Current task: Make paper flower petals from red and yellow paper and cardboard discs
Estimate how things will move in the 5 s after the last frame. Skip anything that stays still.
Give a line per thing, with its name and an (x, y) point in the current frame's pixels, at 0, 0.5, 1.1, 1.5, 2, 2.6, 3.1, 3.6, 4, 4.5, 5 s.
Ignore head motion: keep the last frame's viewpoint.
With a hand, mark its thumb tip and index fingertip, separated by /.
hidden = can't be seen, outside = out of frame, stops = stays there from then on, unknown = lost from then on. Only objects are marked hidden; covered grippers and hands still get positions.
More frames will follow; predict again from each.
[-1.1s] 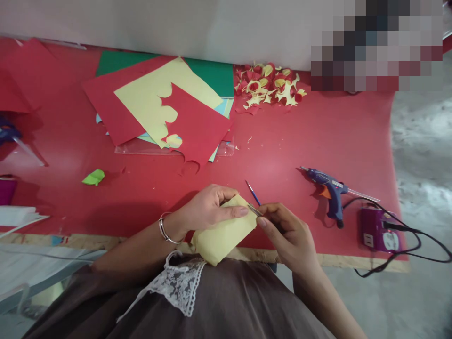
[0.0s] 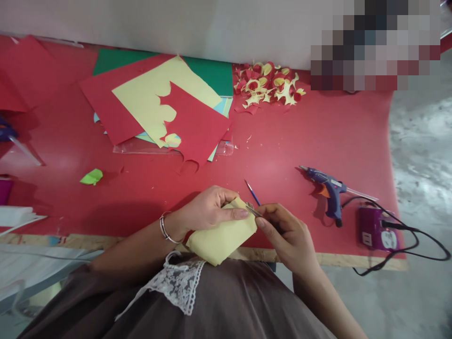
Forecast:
yellow rectangular paper sheet: (221, 233) (222, 236) (222, 239) (223, 241) (223, 242) (227, 240) (227, 240) (227, 240) (227, 240) (226, 240) (195, 212)
small thread snips: (258, 214) (258, 215) (256, 216) (256, 217) (257, 218) (257, 216) (257, 216) (257, 216) (256, 216) (256, 216) (265, 207)
left hand: (257, 220)/(239, 220) (260, 219)/(243, 226) (260, 224)/(239, 229) (262, 226)/(241, 231) (262, 222)/(245, 229) (253, 214)/(242, 221) (253, 216)/(241, 221) (255, 218)/(241, 221) (253, 218)/(240, 223) (253, 220)/(240, 223) (217, 187)/(210, 191)
right hand: (257, 218)/(256, 218) (256, 219)/(254, 219) (256, 220)/(254, 219) (254, 221)/(253, 221) (255, 223)/(254, 221) (256, 220)/(255, 220) (256, 220)/(254, 219) (255, 221)/(254, 219) (254, 222)/(254, 220) (252, 221)/(254, 220) (260, 212)/(261, 205)

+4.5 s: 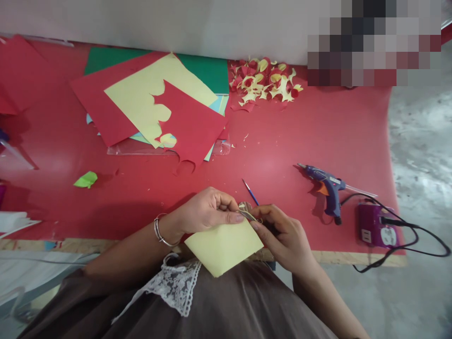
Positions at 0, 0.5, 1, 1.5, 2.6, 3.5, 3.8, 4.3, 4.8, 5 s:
yellow rectangular paper sheet: (223, 242) (191, 214) (172, 191) stops
small thread snips: (254, 216) (263, 207) (279, 194) (278, 194) hidden hidden hidden hidden hidden hidden
thin yellow paper strip: hidden (239, 198) (240, 202) (240, 202) (241, 174) (243, 196) (245, 194) (242, 190) (240, 186) (240, 186)
left hand: (250, 221)/(237, 224) (213, 187)/(206, 191) (203, 173)/(207, 173) (229, 197)/(227, 201) (236, 184)/(230, 190) (241, 196)/(250, 197) (245, 199)/(244, 200) (245, 199)/(238, 194) (245, 199)/(234, 189) (243, 198)/(235, 190)
right hand: (250, 221)/(251, 220) (257, 211)/(259, 205) (273, 196)/(280, 190) (272, 195)/(279, 190) (254, 175)/(255, 178) (250, 185)/(253, 192) (246, 186)/(249, 192) (241, 191)/(243, 194) stops

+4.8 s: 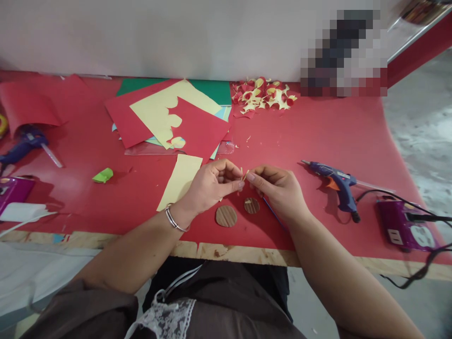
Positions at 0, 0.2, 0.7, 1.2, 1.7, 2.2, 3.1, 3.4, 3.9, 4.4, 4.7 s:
left hand: (249, 186)/(238, 179) (247, 186)/(239, 179) (245, 175)/(236, 166) (251, 189)/(245, 185) (251, 186)/(243, 186) (254, 184)/(243, 184) (255, 187)/(241, 185) (253, 188)/(237, 180) (248, 181)/(241, 183) (251, 186)/(243, 187) (247, 183)/(241, 183)

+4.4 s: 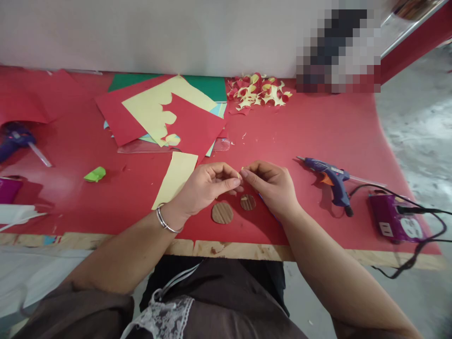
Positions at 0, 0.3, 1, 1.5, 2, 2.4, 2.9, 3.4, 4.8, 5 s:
left hand: (246, 182)/(239, 184) (243, 180)/(237, 180) (243, 182)/(238, 182) (248, 186)/(239, 185) (249, 186)/(235, 179) (246, 181)/(233, 178) (249, 186)/(237, 184) (248, 185)/(234, 175) stops

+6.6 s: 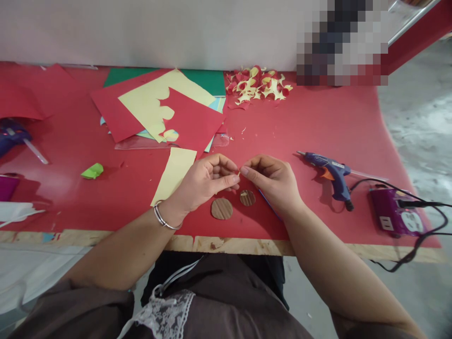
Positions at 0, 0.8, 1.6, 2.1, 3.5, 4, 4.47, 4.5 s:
thin yellow paper strip: (239, 173) (237, 172) (229, 161) (229, 163) (232, 163) (230, 173) (228, 178) (228, 178)
thin blue pen refill: (263, 197) (263, 197) (255, 188) (254, 183) (255, 151) (249, 155) (253, 156) (253, 156)
left hand: (243, 178)/(235, 173) (240, 176)/(232, 172) (232, 166)/(229, 161) (231, 169)/(230, 163) (236, 165)/(231, 162) (226, 148)/(226, 167) (239, 164)/(227, 173) (239, 165)/(228, 173)
right hand: (239, 168)/(242, 174) (239, 170)/(243, 177) (259, 187)/(264, 191) (261, 187)/(263, 188) (268, 147)/(271, 148) (261, 151)/(267, 152) (259, 154)/(266, 154) (259, 155)/(266, 154)

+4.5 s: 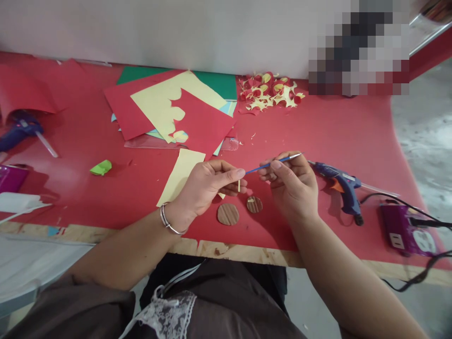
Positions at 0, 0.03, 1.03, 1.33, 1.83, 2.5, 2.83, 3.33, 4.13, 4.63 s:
thin blue pen refill: (268, 165) (268, 165) (271, 170) (270, 169) (273, 170) (276, 170) (275, 170) (276, 170) (276, 172) (274, 175)
left hand: (252, 171)/(238, 179) (252, 172)/(239, 179) (252, 180)/(244, 177) (248, 182)/(242, 177) (249, 175)/(247, 176) (253, 181)/(247, 177) (249, 188)/(245, 182) (251, 183)/(244, 183) (248, 188)/(242, 179) (248, 189)/(241, 179)
right hand: (272, 162)/(279, 162) (272, 163)/(279, 162) (267, 164)/(270, 175) (264, 166)/(268, 182) (267, 167)/(270, 182) (268, 168)/(270, 183) (268, 169)/(271, 182) (268, 168)/(271, 186) (268, 170)/(270, 184) (266, 173)/(267, 186)

